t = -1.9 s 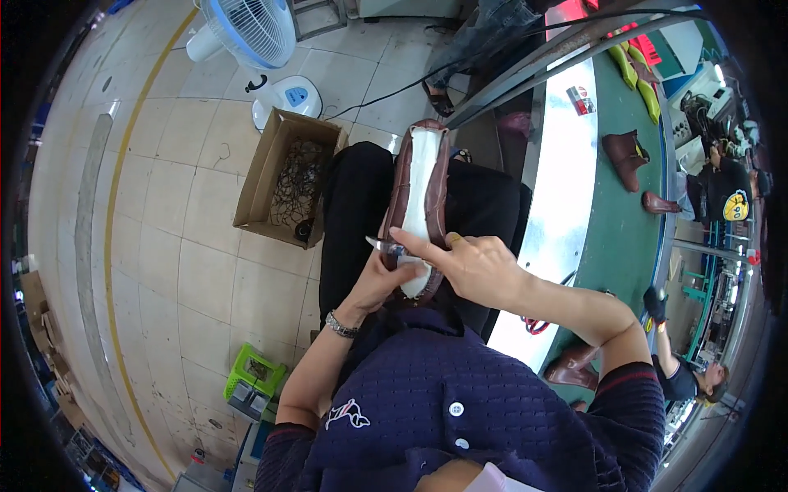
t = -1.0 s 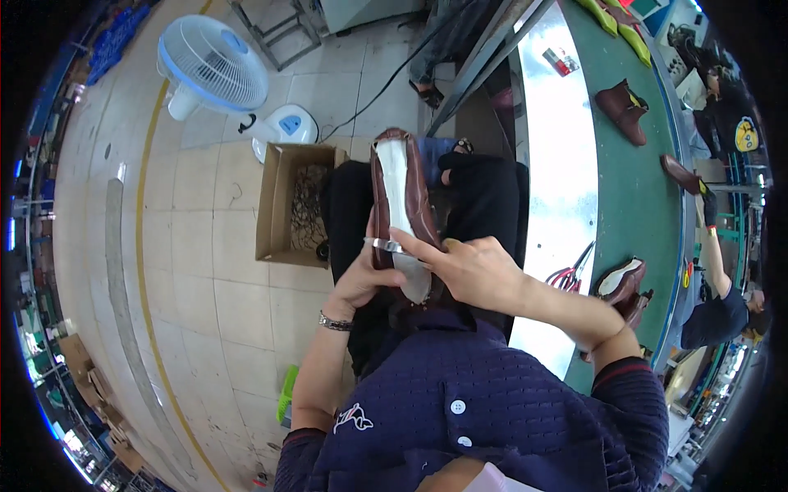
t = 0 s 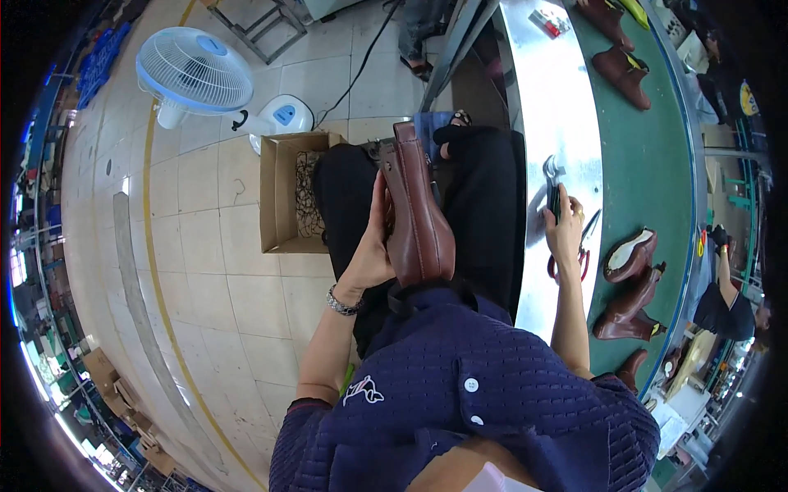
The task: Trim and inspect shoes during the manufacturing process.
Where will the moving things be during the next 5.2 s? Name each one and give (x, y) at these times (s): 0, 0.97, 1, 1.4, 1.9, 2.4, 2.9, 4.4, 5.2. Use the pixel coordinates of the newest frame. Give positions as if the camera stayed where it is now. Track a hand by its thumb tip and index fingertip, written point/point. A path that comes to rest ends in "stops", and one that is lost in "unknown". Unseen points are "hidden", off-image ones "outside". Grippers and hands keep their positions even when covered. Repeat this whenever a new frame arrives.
brown leather ankle boot: (416, 209) (525, 167) (540, 165) (652, 202) (648, 211) stops
brown leather ankle boot: (622, 74) (622, 74) (622, 74) (622, 74) (624, 84) (634, 114) (462, 178) (399, 195) (406, 200)
green-handled lasting pliers: (554, 191) (552, 204) (552, 204) (552, 204) (552, 204) (552, 204) (552, 204) (463, 165) (421, 153)
left hand: (428, 266)/(376, 173) (450, 212)/(435, 151) (446, 206)/(434, 151) (392, 205)/(392, 188) (407, 187)/(404, 177) (433, 201)/(434, 168) (451, 268)/(425, 129) (380, 155)/(361, 132) (370, 118)/(372, 108)
right hand: (550, 213)/(562, 187) (536, 222)/(547, 191) (551, 212)/(563, 189) (624, 177)/(640, 178) (598, 49)/(608, 53) (680, 99)/(677, 108) (478, 49)/(476, 68) (473, 170)/(465, 138) (428, 162)/(414, 123)

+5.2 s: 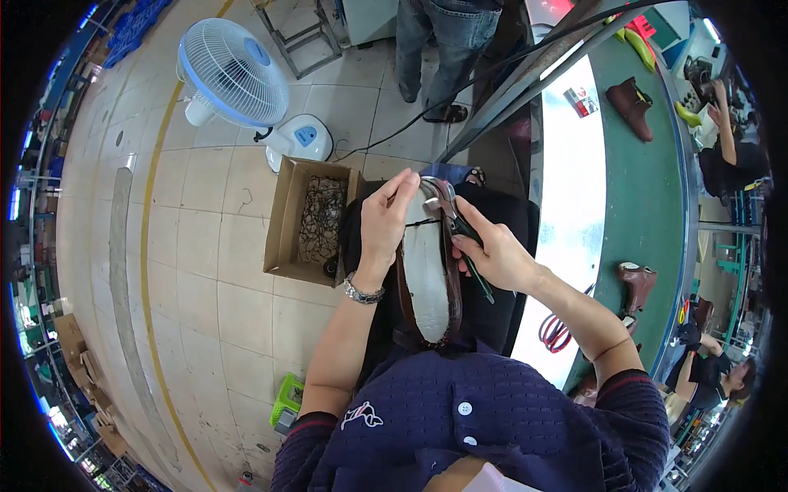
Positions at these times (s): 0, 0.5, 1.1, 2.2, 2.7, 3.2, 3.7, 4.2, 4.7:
brown leather ankle boot: (427, 264) (428, 260) (424, 259) (420, 266) (417, 267) (418, 267) (418, 266) (457, 249) (477, 187)
green-handled lasting pliers: (458, 234) (449, 194) (535, 194) (557, 281) (557, 281) (557, 281) (558, 281) (576, 283) (577, 265)
red-handled scissors: (559, 327) (559, 327) (559, 327) (516, 312) (467, 306) (583, 260) stops
short black thread: (422, 223) (422, 223) (422, 223) (422, 223) (422, 223) (401, 224) (284, 195) hidden hidden
left hand: (413, 184)/(413, 172) (412, 185)/(412, 171) (417, 225)/(399, 188) (403, 278)/(385, 294) (404, 274)/(388, 250) (398, 228)/(393, 228) (271, 205)/(261, 192) (492, 268)/(499, 230) (502, 159)/(479, 163)
right hand: (460, 240)/(453, 198) (450, 217)/(443, 167) (523, 218)/(538, 175) (541, 346)/(495, 324) (453, 311)/(450, 330) (570, 270)/(585, 267) (563, 258)/(573, 252) (579, 258)/(579, 248) (549, 258)/(551, 224)

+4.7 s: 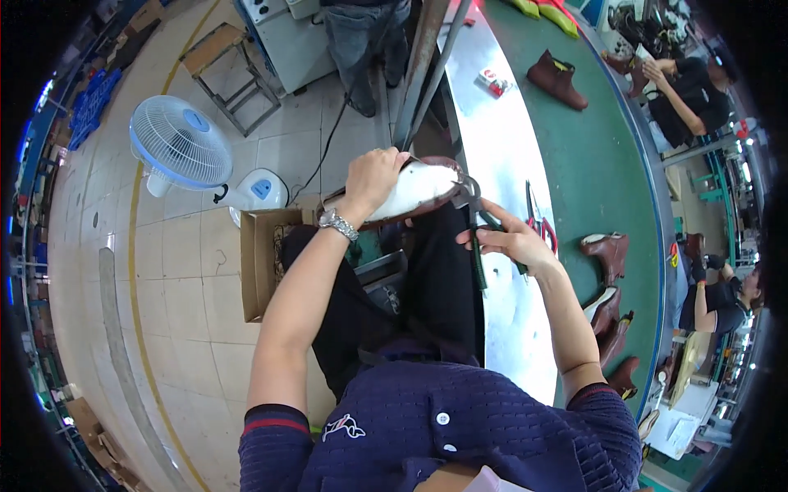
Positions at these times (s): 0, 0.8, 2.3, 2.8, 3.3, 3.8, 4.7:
brown leather ankle boot: (400, 191) (391, 209) (394, 196) (392, 191) (392, 188) (394, 192) (387, 209)
green-handled lasting pliers: (480, 221) (431, 206) (361, 186) (350, 182) (368, 199) (467, 216) (448, 174)
left hand: (409, 157)/(392, 167) (406, 232)/(402, 190) (389, 215)/(381, 189) (364, 227)/(349, 185) (348, 232)/(331, 192) (425, 220)/(410, 154) (427, 230)/(416, 207)
right hand: (480, 233)/(479, 202) (471, 217)/(451, 183) (418, 206)/(402, 160) (400, 208)/(392, 154) (367, 238)/(368, 173) (454, 230)/(465, 196) (445, 208)/(444, 161)

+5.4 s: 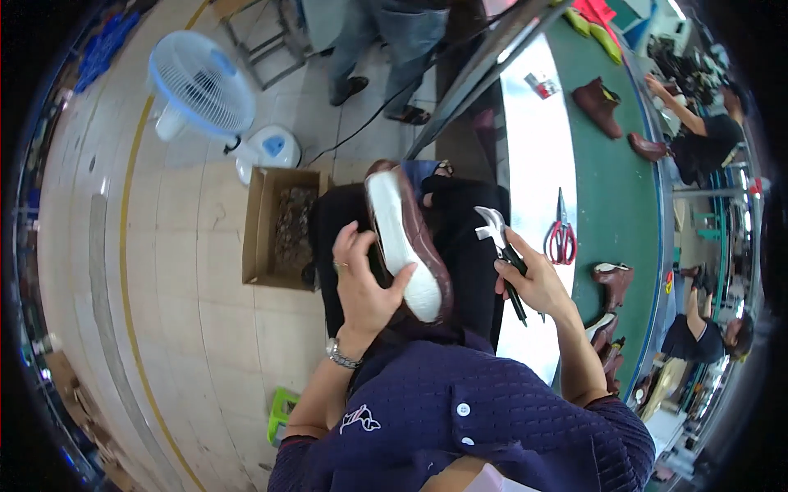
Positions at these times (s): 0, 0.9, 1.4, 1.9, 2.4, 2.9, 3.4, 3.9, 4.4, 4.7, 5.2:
brown leather ankle boot: (408, 244) (398, 248) (391, 256) (390, 254) (388, 253) (393, 250) (395, 248) (393, 245) (390, 232) (403, 241) (405, 227)
green-handled lasting pliers: (506, 256) (411, 277) (380, 196) (380, 214) (373, 238) (377, 259) (380, 270) (372, 331) (373, 305) (387, 277) (491, 275)
left hand: (410, 261)/(376, 238) (371, 229)/(384, 213) (382, 227)/(378, 201) (386, 232)/(380, 200) (378, 256)/(377, 225) (382, 265)/(376, 233) (394, 278)/(377, 238) (389, 315)/(391, 293) (408, 313)/(409, 298) (417, 309)/(417, 284) (409, 218)/(394, 196)
right hand: (499, 265)/(501, 230) (437, 291)/(401, 257) (410, 204)/(375, 169) (409, 228)/(377, 186) (409, 253)/(377, 210) (417, 269)/(377, 234) (416, 282)/(376, 246) (421, 320)/(366, 317) (424, 308)/(372, 285) (421, 284)/(382, 246) (492, 234)/(508, 203)

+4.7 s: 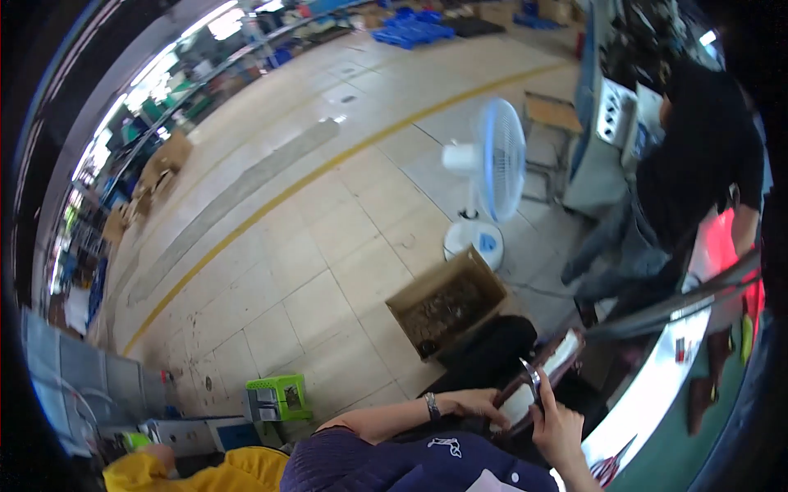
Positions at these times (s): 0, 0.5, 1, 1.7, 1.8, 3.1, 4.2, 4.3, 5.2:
brown leather ankle boot: (539, 381) (547, 366) (548, 338) (506, 332) (506, 332) (511, 346) (485, 334) (492, 341) outside
green-handled lasting pliers: (536, 387) (564, 445) (579, 478) outside stops
left hand: (504, 427)/(515, 414) (559, 370)/(554, 351) (539, 387)/(548, 313) (520, 384)/(531, 303) (520, 384)/(532, 303) (569, 337)/(564, 308) (565, 332)/(564, 306) (583, 348)/(583, 323) unknown
right hand: (535, 411)/(543, 370) (585, 422)/(610, 411) (573, 482)/(593, 473) (569, 431)/(584, 417) (568, 426)/(582, 412) (539, 373)/(561, 333) (500, 403)/(549, 359) (505, 403)/(562, 366) (659, 463)/(669, 469)

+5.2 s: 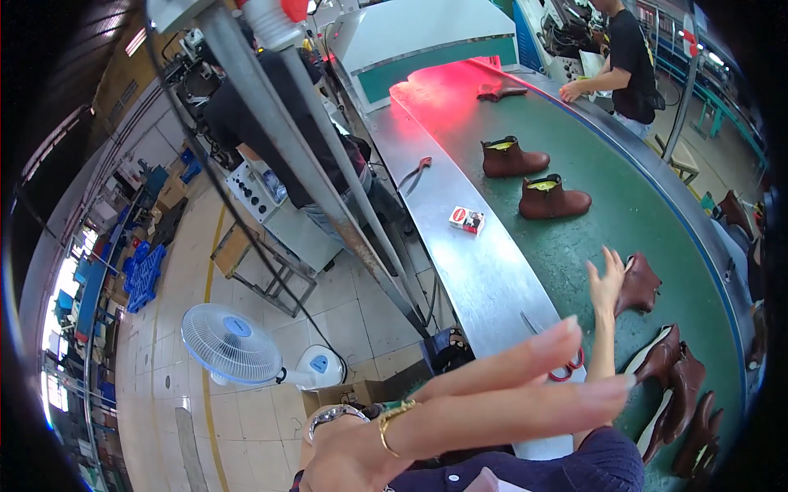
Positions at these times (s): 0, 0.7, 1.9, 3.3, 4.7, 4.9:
brown leather ankle boot: (552, 199) (558, 214) (376, 444) (395, 443) stops
green-handled lasting pliers: (557, 413) (557, 413) hidden (369, 425) (337, 412) (350, 412)
left hand: (400, 491)/(506, 468) (428, 468)/(431, 467) (394, 479)/(348, 428) (351, 403)/(355, 390) stops
right hand: (591, 267)/(606, 248) (548, 207)/(555, 206) (422, 391)/(418, 369) (374, 421)/(373, 400) (374, 412)/(341, 392) (381, 410)/(350, 390)

